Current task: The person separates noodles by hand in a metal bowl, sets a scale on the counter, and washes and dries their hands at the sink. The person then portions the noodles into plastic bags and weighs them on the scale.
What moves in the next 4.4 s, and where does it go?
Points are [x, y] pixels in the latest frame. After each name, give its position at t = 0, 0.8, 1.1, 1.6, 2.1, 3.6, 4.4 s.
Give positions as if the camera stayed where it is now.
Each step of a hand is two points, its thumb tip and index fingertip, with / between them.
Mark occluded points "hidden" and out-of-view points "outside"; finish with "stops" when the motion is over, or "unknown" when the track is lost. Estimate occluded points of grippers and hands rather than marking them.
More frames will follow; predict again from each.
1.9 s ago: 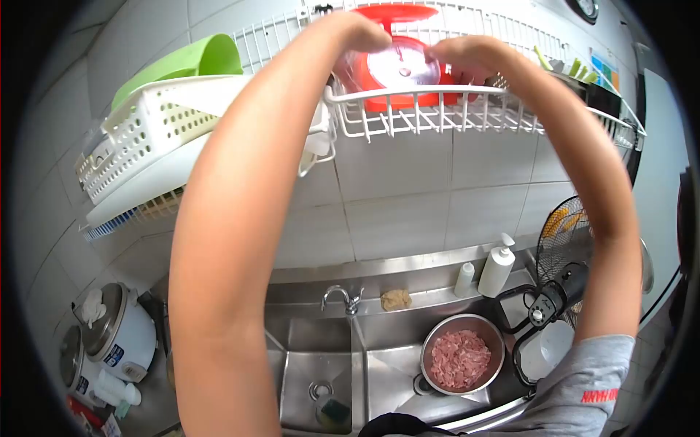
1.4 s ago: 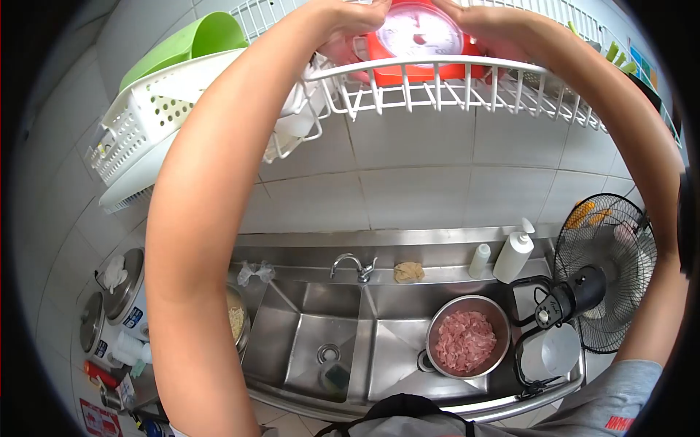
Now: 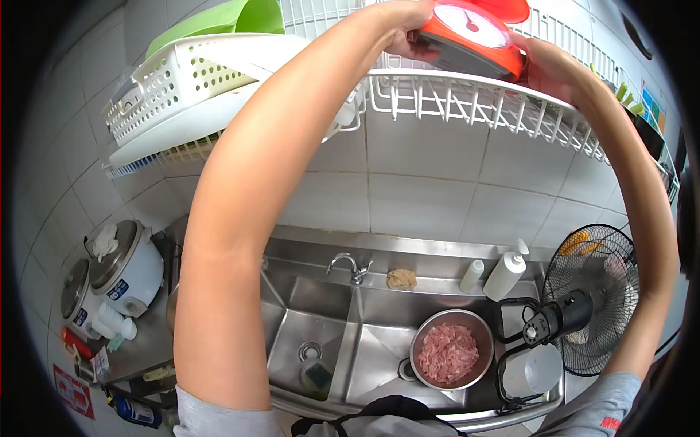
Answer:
red kitchen scale: [470, 35] [476, 31] [468, 39] outside hidden [141, 335] [141, 335]
left hand: [445, 5]/[444, 30] outside/[446, 7] outside/[442, 6] outside unknown
right hand: [504, 31]/[490, 45] [502, 27]/[493, 46] [494, 14]/[483, 42] outside/[493, 11] [106, 217]/[104, 186] [145, 342]/[145, 336] [365, 268]/[365, 262]

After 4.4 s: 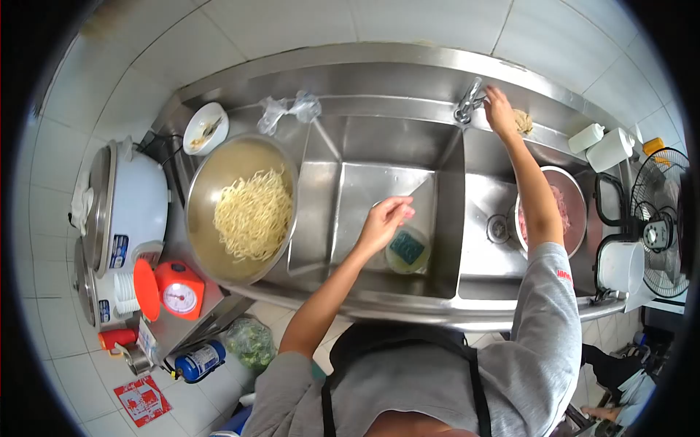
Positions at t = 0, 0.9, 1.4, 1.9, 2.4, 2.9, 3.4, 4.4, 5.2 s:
crumpled clear plastic: [289, 110] [289, 110] [298, 122] [583, 236] [636, 265] [637, 253] stops
left hand: [405, 206]/[410, 200] [397, 111]/[396, 124] [328, 116]/[320, 117] [541, 215]/[542, 197] [441, 143]/[443, 150] [392, 224]/[393, 229] [404, 234]/[407, 243] [414, 164]/[421, 164] [442, 156]/[445, 156]
right hand: [487, 103]/[486, 95] [422, 147]/[417, 147] [433, 170]/[434, 159] [602, 255]/[599, 255] [646, 284]/[649, 297] [400, 244]/[402, 237] [406, 241]/[409, 250] [430, 166]/[424, 162] [431, 161]/[425, 160]

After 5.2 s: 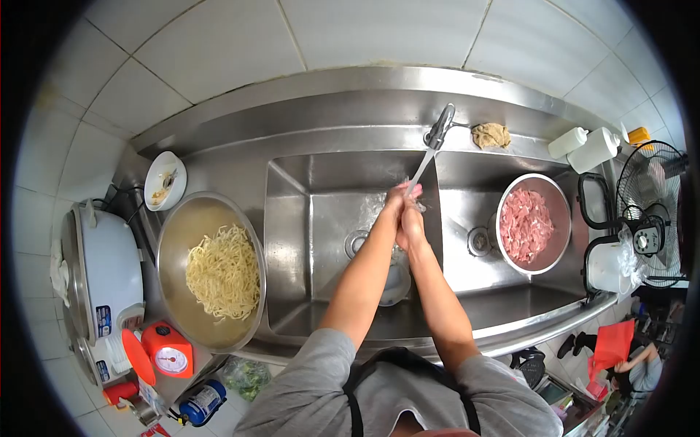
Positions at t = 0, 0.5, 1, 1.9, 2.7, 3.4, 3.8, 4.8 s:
white towel: [59, 275] [59, 275] [59, 275] [59, 275] [59, 305] [149, 425] [153, 423] [136, 374]
left hand: [414, 185]/[417, 184] [420, 184]/[421, 188] [397, 190]/[390, 191] [259, 401]/[262, 392] [167, 427]/[163, 419] [133, 423]/[127, 413] [153, 432]/[147, 424] [145, 400]/[139, 393]
right hand: [402, 196]/[396, 193] [467, 135]/[455, 138] [404, 172]/[390, 173] [355, 307]/[353, 273] [55, 312]/[52, 302] [141, 434]/[133, 417] [141, 433]/[129, 427] [114, 380]/[105, 370]

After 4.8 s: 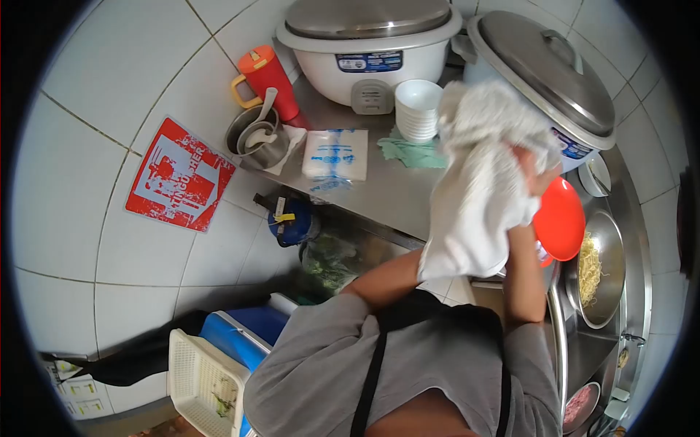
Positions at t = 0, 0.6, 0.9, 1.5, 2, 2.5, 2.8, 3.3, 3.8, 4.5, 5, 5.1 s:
white towel: [487, 180] [501, 21] [490, 18] stops
blue-printed pack of plastic bags: [335, 156] [335, 156] [333, 150] [349, 153] [350, 153] [343, 152] [342, 152] [356, 151] [356, 154] [368, 160] [377, 162] [378, 161]
left hand: [498, 225]/[500, 208] [321, 194]/[319, 178] [326, 158]/[330, 151] [348, 170]/[352, 158] [350, 172]/[338, 143] [358, 193]/[357, 169] [366, 184]/[357, 155] [372, 183]/[360, 161] [374, 182]/[369, 172] [384, 194]/[382, 179] [380, 192]/[375, 176] [380, 192]/[371, 175]
right hand: [512, 148]/[523, 128] [537, 21]/[550, 12] [344, 186]/[339, 177] [358, 190]/[361, 191] [355, 180]/[358, 176] [361, 160]/[365, 162] [361, 160]/[364, 162] [357, 160]/[364, 162] [354, 164]/[355, 167] [368, 174]/[366, 166] [414, 136]/[405, 144] [413, 131]/[404, 142]

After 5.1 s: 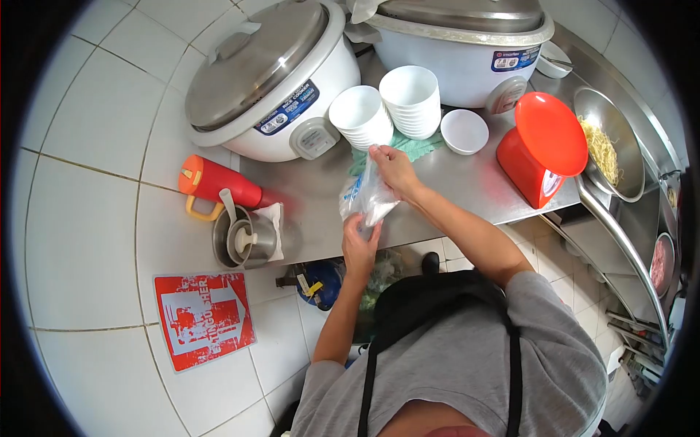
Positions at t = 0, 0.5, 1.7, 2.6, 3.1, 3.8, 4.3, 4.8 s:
blue-printed pack of plastic bags: [359, 197] [372, 185] [436, 182] hidden hidden hidden hidden hidden
clear plastic bag: [375, 188] [356, 183] [630, 220] [666, 267] [670, 241] [675, 260] [677, 260] [672, 259]
left hand: [379, 223]/[360, 213] [391, 209]/[378, 197] [497, 243]/[486, 221] [660, 263]/[661, 261] [669, 247]/[670, 238] [672, 256]/[673, 254] [674, 254]/[676, 257] [675, 248]/[676, 245]
right hand: [370, 148]/[369, 163] [351, 215]/[345, 201] [658, 241]/[648, 242] [662, 287]/[663, 283] [667, 250]/[670, 251] [672, 276]/[675, 274] [673, 274]/[675, 273] [664, 277]/[666, 269]

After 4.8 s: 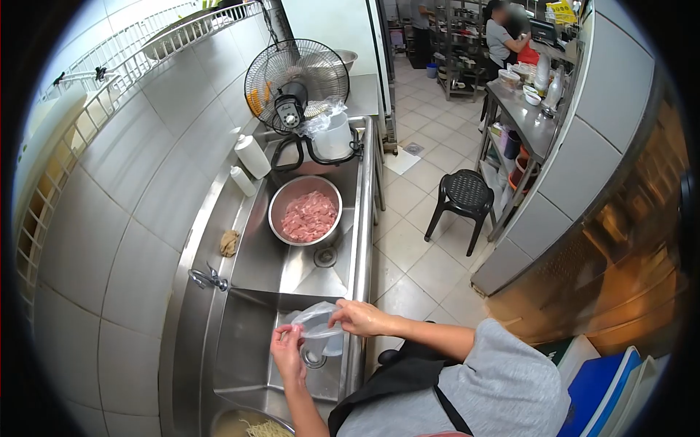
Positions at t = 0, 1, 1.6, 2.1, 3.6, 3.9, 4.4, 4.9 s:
clear plastic bag: [314, 323] [316, 319] [320, 322] [308, 316] [274, 354] [284, 353] [289, 349] [307, 342]
left hand: [297, 329]/[291, 326] [311, 329]/[304, 316] [312, 339]/[301, 315] [308, 342]/[298, 316] [278, 373]/[246, 350] [289, 371]/[259, 352] [296, 366]/[266, 346] [315, 363]/[291, 337]
right hand: [345, 324]/[333, 323] [347, 323]/[330, 313] [347, 317]/[330, 315] [325, 306]/[316, 304] unknown

